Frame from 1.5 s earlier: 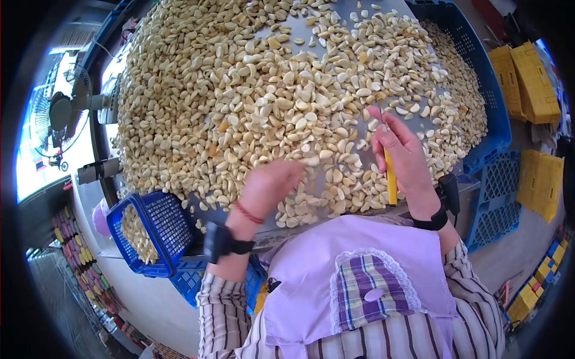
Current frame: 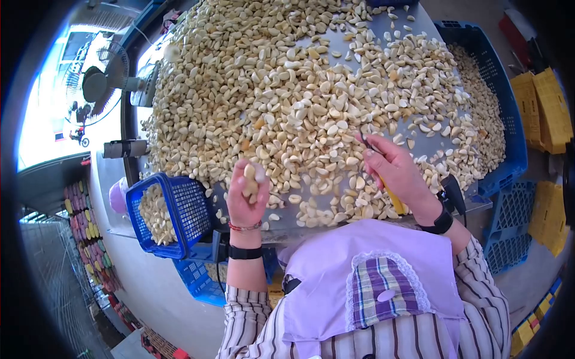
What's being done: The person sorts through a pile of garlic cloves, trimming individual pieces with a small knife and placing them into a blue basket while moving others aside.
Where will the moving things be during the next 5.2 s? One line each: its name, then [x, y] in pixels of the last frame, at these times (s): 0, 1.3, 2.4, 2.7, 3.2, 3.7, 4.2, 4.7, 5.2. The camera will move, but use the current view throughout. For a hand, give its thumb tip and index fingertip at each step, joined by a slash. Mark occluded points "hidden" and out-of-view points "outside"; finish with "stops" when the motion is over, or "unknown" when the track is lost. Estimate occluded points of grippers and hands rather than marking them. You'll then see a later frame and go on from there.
small yellow-handled knife: [385, 181] [345, 152] [362, 149] [364, 148] [366, 147] [363, 149] [341, 169] [341, 168] [365, 166]
handful of peeled garlic cloves: [251, 182] [277, 147] [258, 125] [262, 99] [276, 101] [287, 113] [308, 154] [304, 161] [139, 216]
left hand: [248, 176]/[255, 164] [270, 129]/[279, 122] [263, 117]/[261, 108] [265, 79]/[264, 81] [283, 102]/[274, 97] [284, 113]/[282, 112] [297, 157]/[296, 156] [313, 160]/[306, 162] [134, 211]/[135, 203]
right hand: [366, 153]/[360, 140] [331, 159]/[326, 127] [349, 138]/[342, 119] [349, 139]/[344, 119] [353, 135]/[347, 118] [349, 141]/[344, 124] [326, 179]/[319, 139] [329, 174]/[321, 135] [349, 133]/[337, 117]

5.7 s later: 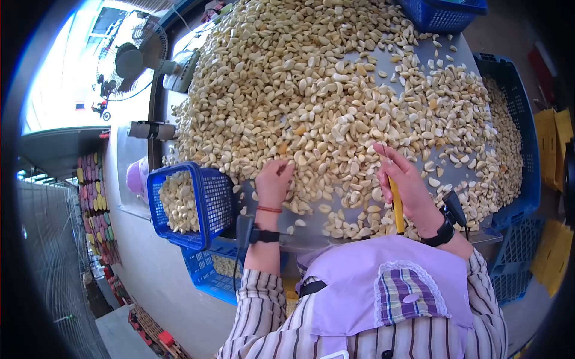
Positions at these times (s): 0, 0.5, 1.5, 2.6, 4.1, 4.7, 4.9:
small yellow-handled knife: [394, 193] [387, 195] [385, 198] [383, 181] [396, 176] [392, 186] [393, 189]
handful of peeled garlic cloves: hidden [269, 155] hidden [308, 157] [317, 118] [286, 125] [286, 111]
left hand: [289, 170]/[285, 165] [275, 151]/[268, 151] [301, 140]/[298, 139] [308, 153]/[312, 146] [330, 118]/[327, 116] [275, 118]/[285, 111] [291, 106]/[286, 101]
right hand: [385, 160]/[374, 148] [377, 169]/[367, 156] [371, 174]/[361, 158] [370, 181]/[365, 157] [385, 170]/[379, 147] [379, 168]/[370, 147] [380, 167]/[371, 145]

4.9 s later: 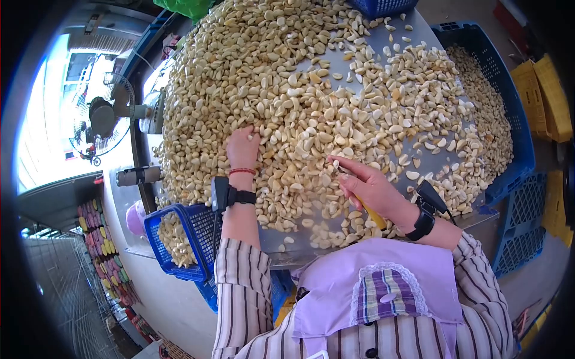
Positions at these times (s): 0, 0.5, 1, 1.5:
small yellow-handled knife: [361, 197] [364, 193] [369, 189] [366, 211]
handful of peeled garlic cloves: [251, 137] [222, 164] hidden hidden
left hand: [254, 132]/[249, 128] [217, 156]/[219, 146] [313, 233]/[322, 224] [274, 177]/[269, 173]
right hand: [343, 180]/[332, 158] [347, 172]/[337, 153] [355, 161]/[345, 146] [345, 184]/[338, 168]

